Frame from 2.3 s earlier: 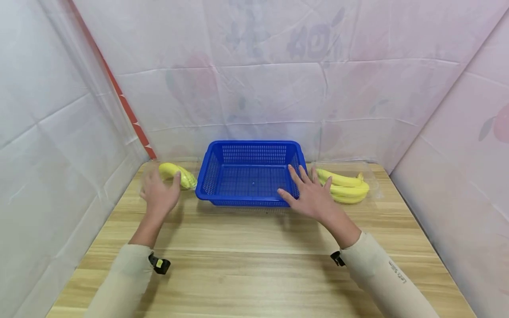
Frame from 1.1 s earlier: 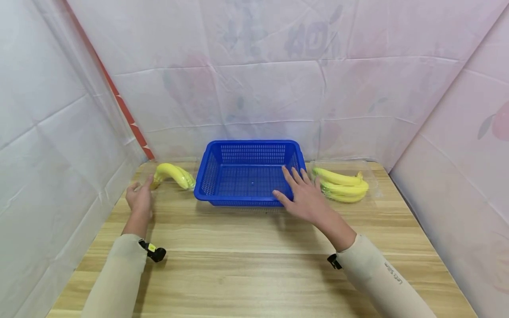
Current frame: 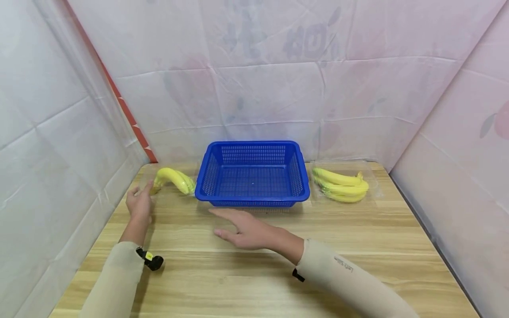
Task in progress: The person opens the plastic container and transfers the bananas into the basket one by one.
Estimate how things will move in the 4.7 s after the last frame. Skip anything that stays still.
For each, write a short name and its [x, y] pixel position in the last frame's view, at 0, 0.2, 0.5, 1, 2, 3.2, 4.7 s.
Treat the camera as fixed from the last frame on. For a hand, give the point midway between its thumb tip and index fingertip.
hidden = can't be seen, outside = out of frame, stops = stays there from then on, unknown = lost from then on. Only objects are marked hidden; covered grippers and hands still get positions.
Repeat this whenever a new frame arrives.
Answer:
clear plastic clamshell container: [170, 182] [170, 183] [170, 185] [169, 187] [170, 188] [169, 190] [168, 200]
bunch of yellow bananas: [174, 178] [174, 179] [175, 180] [175, 183] [175, 183] [175, 186] [175, 197]
left hand: [144, 184] [143, 185] [142, 187] [143, 187] [145, 189] [144, 193] [141, 202]
right hand: [215, 222] [206, 222] [199, 214] [197, 206] [196, 207] [196, 210] [189, 209]

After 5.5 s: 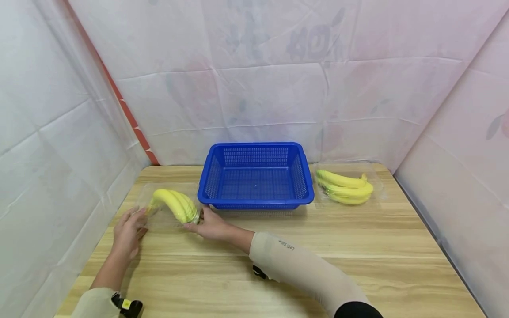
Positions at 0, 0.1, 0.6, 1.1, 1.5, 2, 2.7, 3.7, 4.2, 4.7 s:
clear plastic clamshell container: [169, 206] [168, 206] [168, 208] [167, 210] [167, 211] [166, 214] [165, 218] [167, 223] [170, 228] [180, 233]
bunch of yellow bananas: [175, 201] [175, 202] [175, 203] [175, 205] [173, 207] [173, 209] [173, 214] [174, 218] [177, 223] [186, 228]
left hand: [144, 208] [144, 207] [144, 209] [142, 211] [142, 213] [141, 216] [140, 220] [140, 224] [142, 227] [153, 231]
right hand: [194, 214] [194, 213] [194, 215] [193, 216] [194, 215] [195, 217] [197, 219] [200, 224] [204, 228] [216, 232]

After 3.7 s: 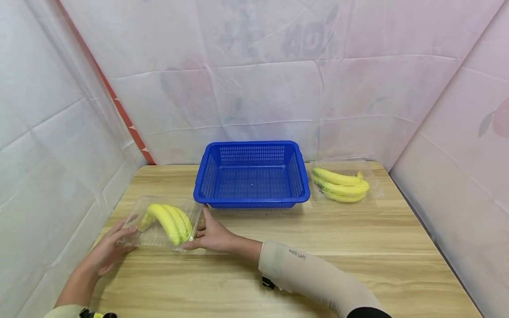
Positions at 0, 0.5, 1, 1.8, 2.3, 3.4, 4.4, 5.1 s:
clear plastic clamshell container: [163, 223] [166, 228] [176, 233] [205, 235] [217, 234] stops
bunch of yellow bananas: [170, 218] [172, 223] [182, 228] [209, 229] [222, 227] [217, 222] stops
left hand: [136, 224] [138, 227] [149, 232] [178, 232] [192, 237] stops
right hand: [197, 223] [200, 228] [213, 231] [243, 234] [257, 231] [246, 238] [220, 243] [214, 240]

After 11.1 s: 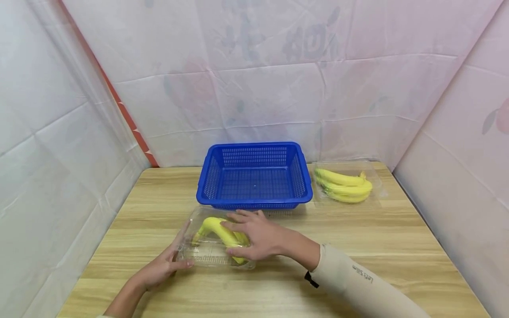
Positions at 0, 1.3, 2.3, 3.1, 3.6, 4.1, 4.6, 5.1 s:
bunch of yellow bananas: [224, 232] [224, 232] [224, 232] [224, 232] [224, 232] [224, 232] [219, 242] [219, 239]
right hand: [226, 239] [231, 251] [231, 213] [233, 184] [237, 188] [220, 244] [220, 249] [224, 254]

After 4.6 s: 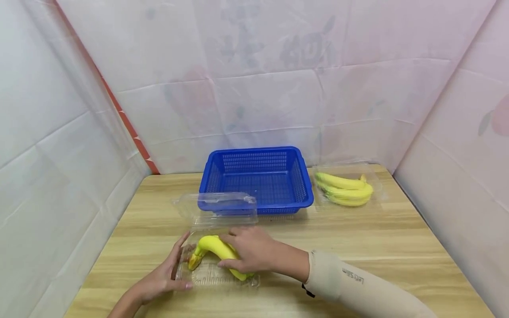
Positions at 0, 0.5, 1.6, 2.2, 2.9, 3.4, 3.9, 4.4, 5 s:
bunch of yellow bananas: [221, 248] [221, 246] [221, 246] [221, 246] [219, 243] [220, 239] [223, 229] [240, 219] [262, 214]
right hand: [222, 254] [226, 260] [224, 257] [223, 255] [222, 255] [223, 251] [226, 237] [244, 226] [268, 220]

